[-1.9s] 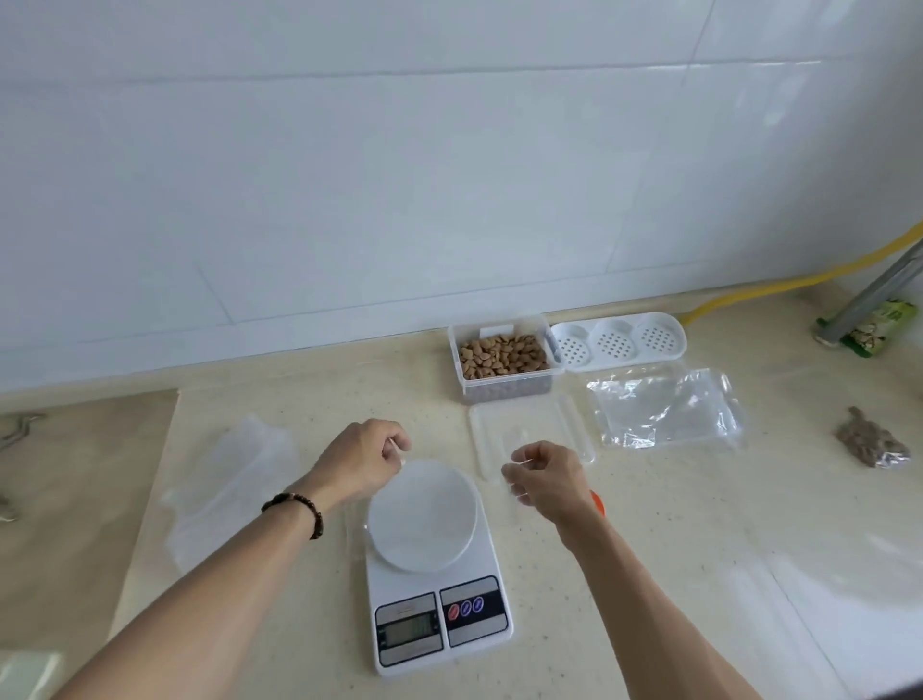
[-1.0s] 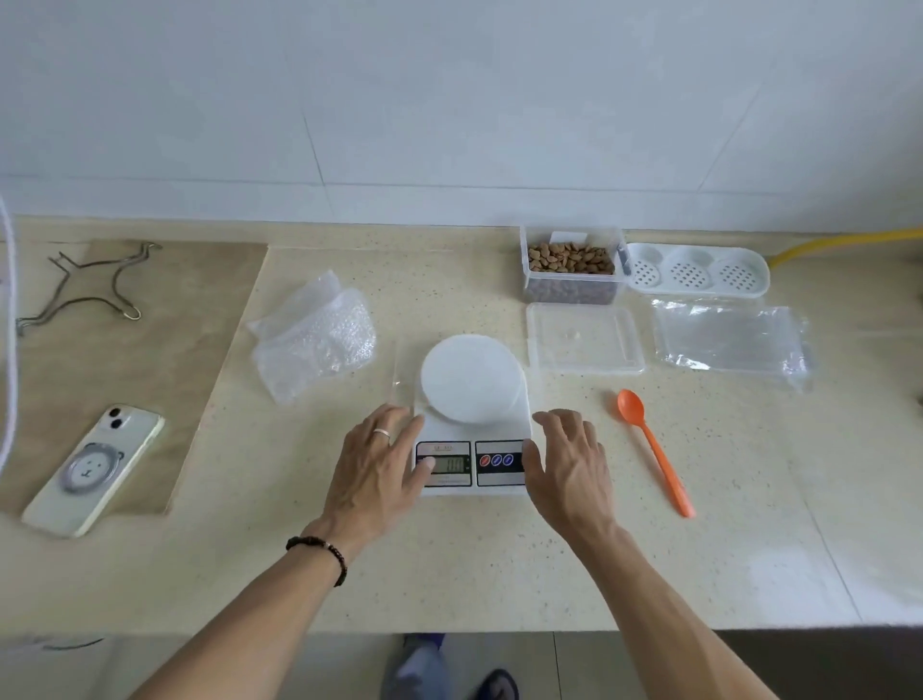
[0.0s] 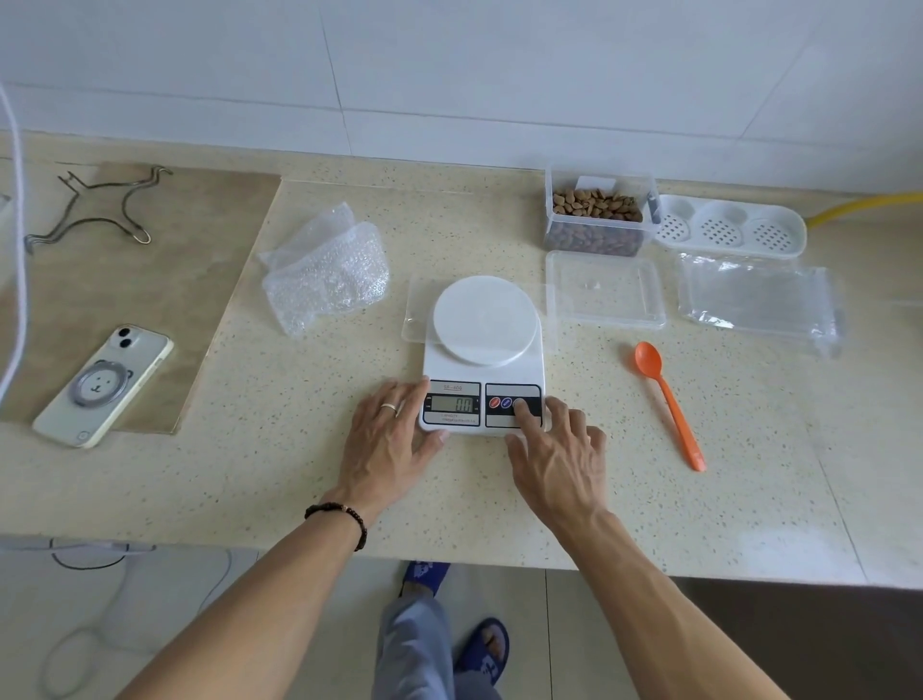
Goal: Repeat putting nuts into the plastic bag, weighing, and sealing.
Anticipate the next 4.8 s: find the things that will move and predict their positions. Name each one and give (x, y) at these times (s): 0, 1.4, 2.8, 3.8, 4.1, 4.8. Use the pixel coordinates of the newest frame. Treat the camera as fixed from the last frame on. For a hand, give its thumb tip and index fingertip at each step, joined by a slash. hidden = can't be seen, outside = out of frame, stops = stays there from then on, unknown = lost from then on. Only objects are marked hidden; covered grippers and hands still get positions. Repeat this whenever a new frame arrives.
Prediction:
orange plastic spoon: (671, 403) (649, 331) (652, 161) (644, 214) (618, 239) (629, 202)
clear zip plastic bag: (476, 315) (477, 305) (554, 173) (533, 195) (534, 195) (556, 189)
left hand: (444, 427)/(419, 376) (541, 304)/(535, 282) (570, 170)/(548, 152) (557, 217)/(541, 158) (555, 217)/(541, 154) (584, 205)/(578, 152)
right hand: (513, 438)/(523, 406) (636, 339)/(633, 331) (626, 179)/(619, 172) (675, 165)/(676, 164) (653, 200)/(652, 199) (686, 155)/(685, 153)

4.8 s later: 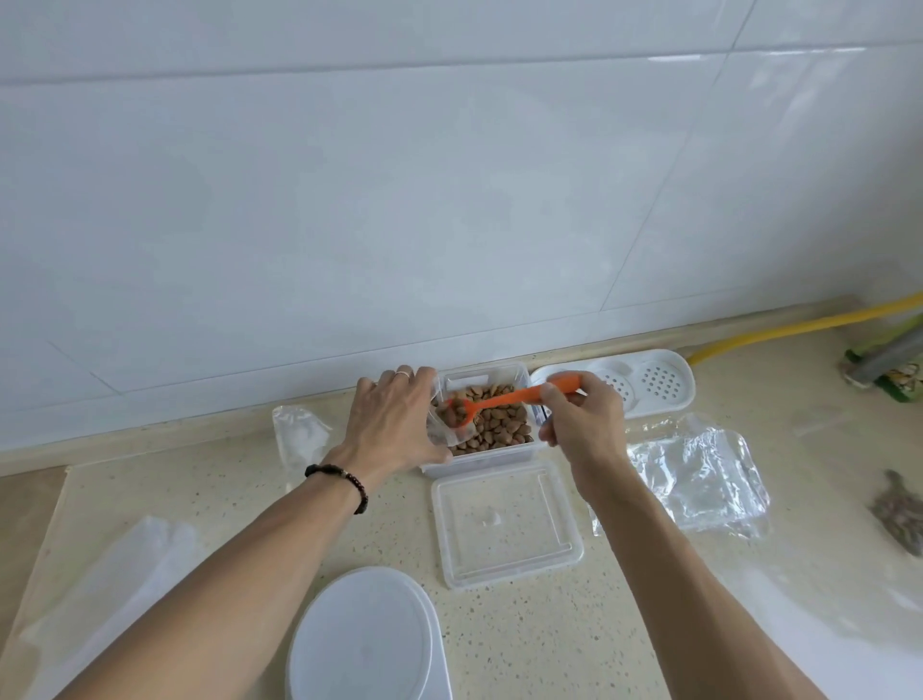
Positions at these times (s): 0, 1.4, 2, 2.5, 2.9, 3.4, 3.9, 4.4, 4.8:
orange plastic spoon: (508, 400) (533, 397) (513, 414) (464, 386) (538, 388) (505, 434) (491, 388) (543, 382) (500, 428)
clear zip plastic bag: (418, 426) (393, 433) (395, 422) (420, 412) (408, 418) (409, 428) (426, 419) (415, 421) (414, 425)
left hand: (454, 448)/(432, 380) (429, 462)/(395, 384) (427, 452)/(390, 386) (460, 428)/(409, 356) (439, 449)/(399, 372) (435, 463)/(402, 379) (453, 442)/(410, 374) (445, 453)/(403, 375) (440, 461)/(404, 377)
right hand: (548, 386)/(547, 383) (560, 387)/(556, 387) (549, 416)/(545, 413) (490, 374)/(483, 373) (568, 368)/(560, 369) (539, 426)/(535, 423) (533, 378)/(527, 376) (574, 371)/(566, 370) (527, 420)/(522, 419)

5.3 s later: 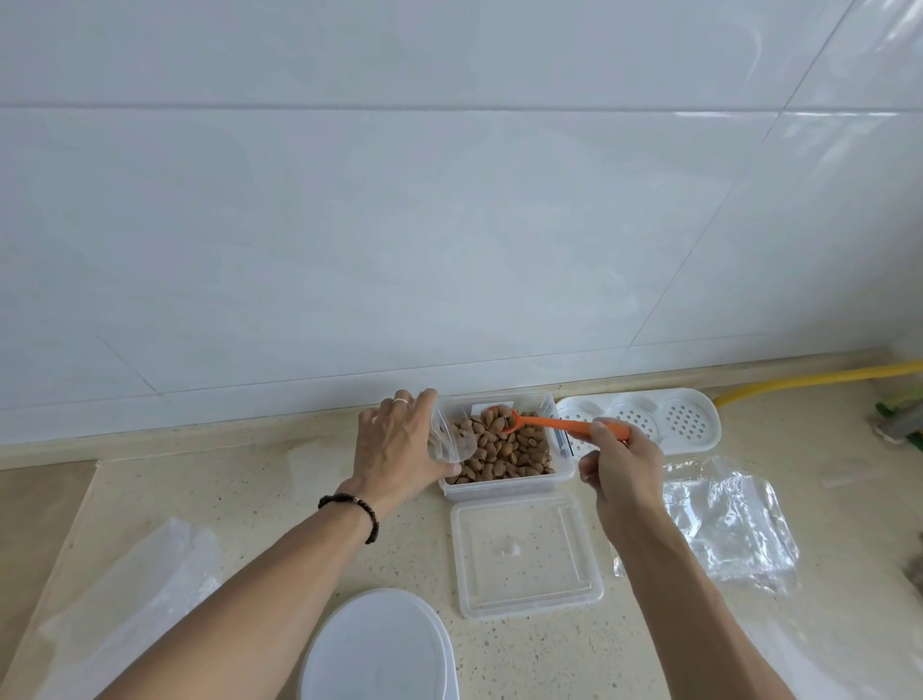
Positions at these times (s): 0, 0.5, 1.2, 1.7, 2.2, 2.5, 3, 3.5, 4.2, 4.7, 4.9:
orange plastic spoon: (554, 423) (530, 411) outside outside stops
clear zip plastic bag: (446, 436) (453, 435) (555, 662) outside outside outside (394, 687) (372, 695) (372, 695) (410, 677) (418, 664)
left hand: (465, 465)/(432, 393) (489, 456)/(438, 376) outside/(556, 570) outside/(575, 609) (476, 692)/(467, 633) (380, 638)/(381, 656) (342, 617)/(354, 578) outside/(273, 656) outside/(307, 632) (463, 595)/(454, 548) (485, 581)/(473, 567)
right hand: (595, 427)/(590, 422) (564, 410)/(559, 404) outside outside (580, 648)/(556, 670) (526, 641)/(522, 640) (517, 634)/(536, 602) (399, 656)/(432, 570) (418, 650)/(452, 565) (551, 654)/(557, 637) (520, 670)/(521, 683)

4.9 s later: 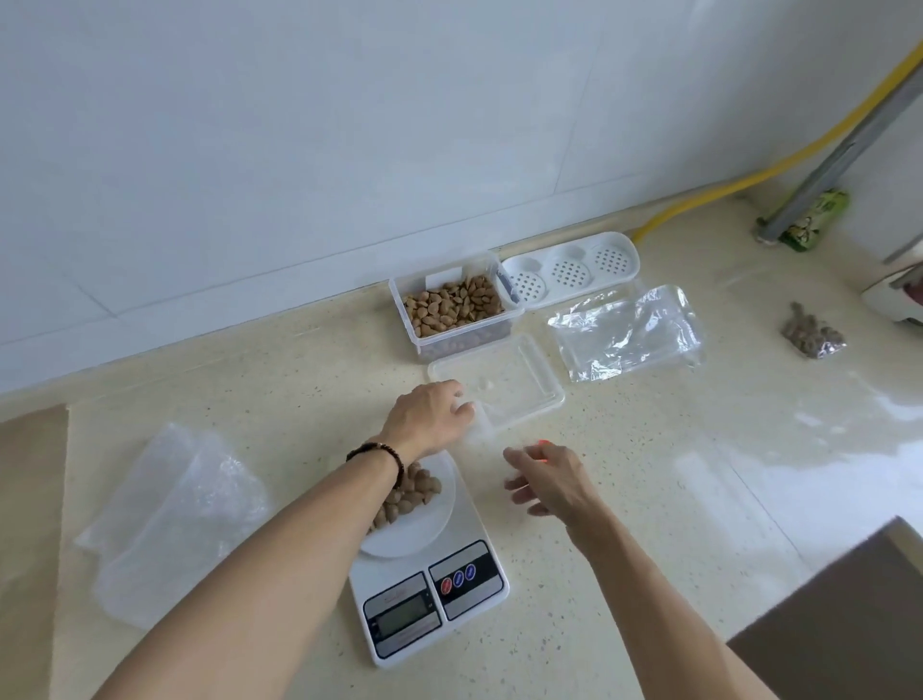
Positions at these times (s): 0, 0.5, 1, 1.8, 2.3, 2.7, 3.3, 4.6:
clear zip plastic bag: (430, 476) (416, 462) (415, 420) (513, 403) (730, 305) (774, 346) (752, 335) (751, 336)
left hand: (470, 401)/(457, 400) (425, 358)/(422, 382) (402, 324)/(413, 364) (510, 295)/(505, 321) (721, 258)/(714, 275) (731, 292)/(713, 260) (754, 354)/(743, 315) (597, 291)/(603, 274)
right hand: (510, 450)/(513, 464) (485, 411)/(485, 423) (469, 360)/(470, 376) (584, 309)/(588, 334) (726, 318)/(722, 321) (787, 336)/(791, 326) (770, 335)/(768, 315) (685, 277)/(692, 249)

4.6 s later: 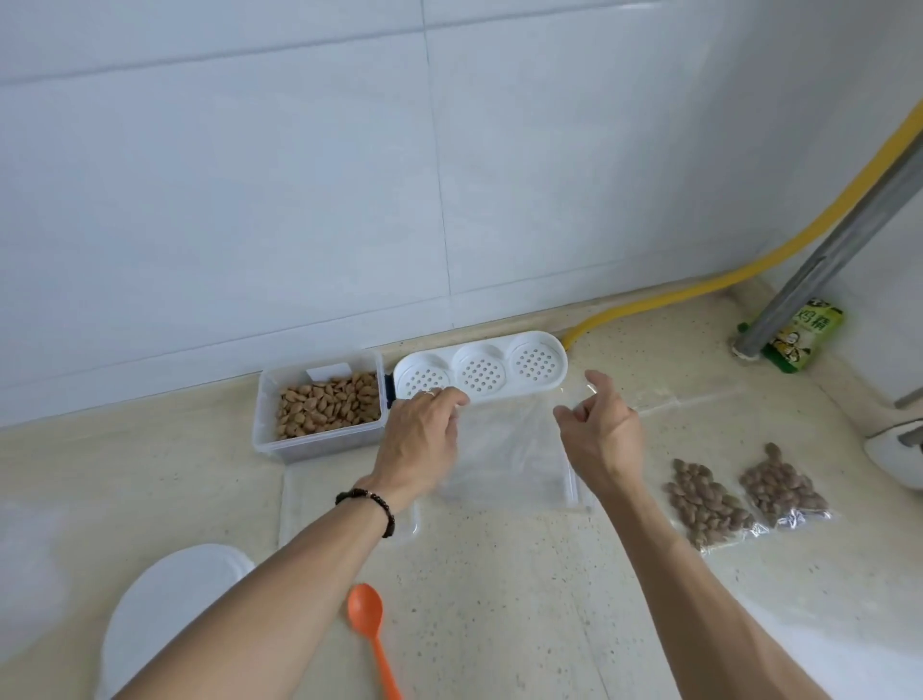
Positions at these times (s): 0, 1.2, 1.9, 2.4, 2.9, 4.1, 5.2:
orange plastic spoon: (378, 645) (378, 645) (378, 645) (378, 645) (378, 645) (291, 525) (278, 427)
clear zip plastic bag: (508, 445) (161, 616) (161, 616) (161, 616) (161, 616) (192, 597) (199, 500)
left hand: (450, 416)/(465, 395) (91, 578)/(98, 552) outside outside outside (179, 558)/(198, 515) (169, 500)/(190, 471)
right hand: (564, 409)/(585, 374) (240, 528)/(281, 499) outside outside outside (259, 583)/(267, 576) (247, 505)/(229, 495)

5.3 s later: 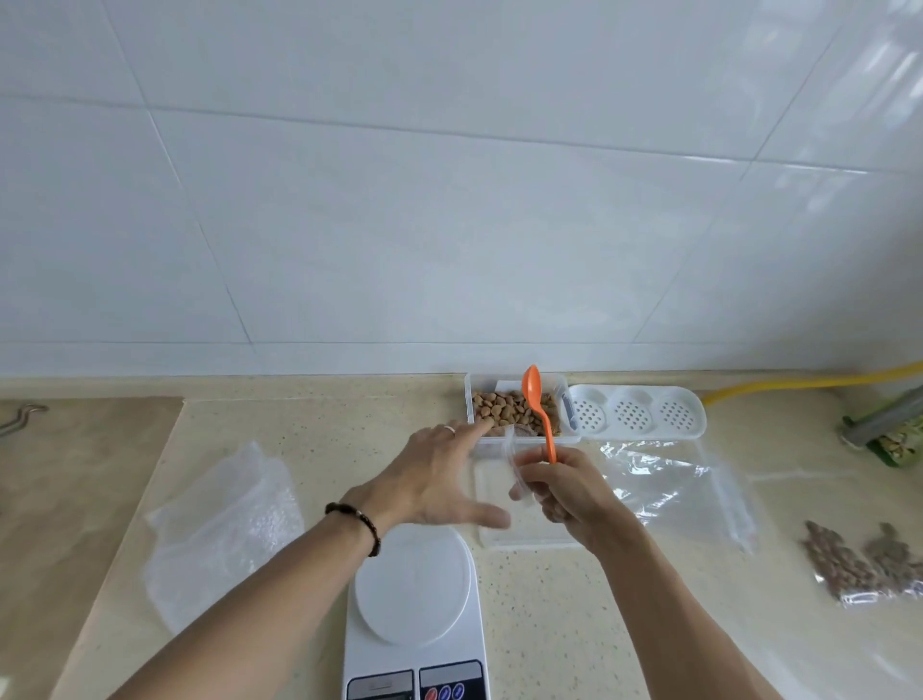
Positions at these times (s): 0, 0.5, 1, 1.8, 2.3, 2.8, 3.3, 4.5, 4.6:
orange plastic spoon: (545, 421) (555, 410) (555, 399) (565, 391) (549, 359) (542, 406) (560, 413) (538, 420) (541, 422)
clear zip plastic bag: (490, 473) (465, 422) (465, 411) (485, 396) (484, 390) (470, 399) stops
left hand: (511, 515)/(488, 422) (485, 459)/(470, 395) (476, 434)/(460, 381) (490, 417)/(478, 364) (497, 411)/(470, 356) (478, 427)/(460, 368) (477, 421)/(462, 362) stops
right hand: (522, 477)/(514, 467) (574, 436)/(553, 438) (577, 394)/(571, 391) (607, 404)/(604, 394) (580, 359)/(572, 359) (567, 407)/(557, 404) (591, 426)/(589, 416) (570, 422)/(560, 417) (573, 425)/(564, 418)

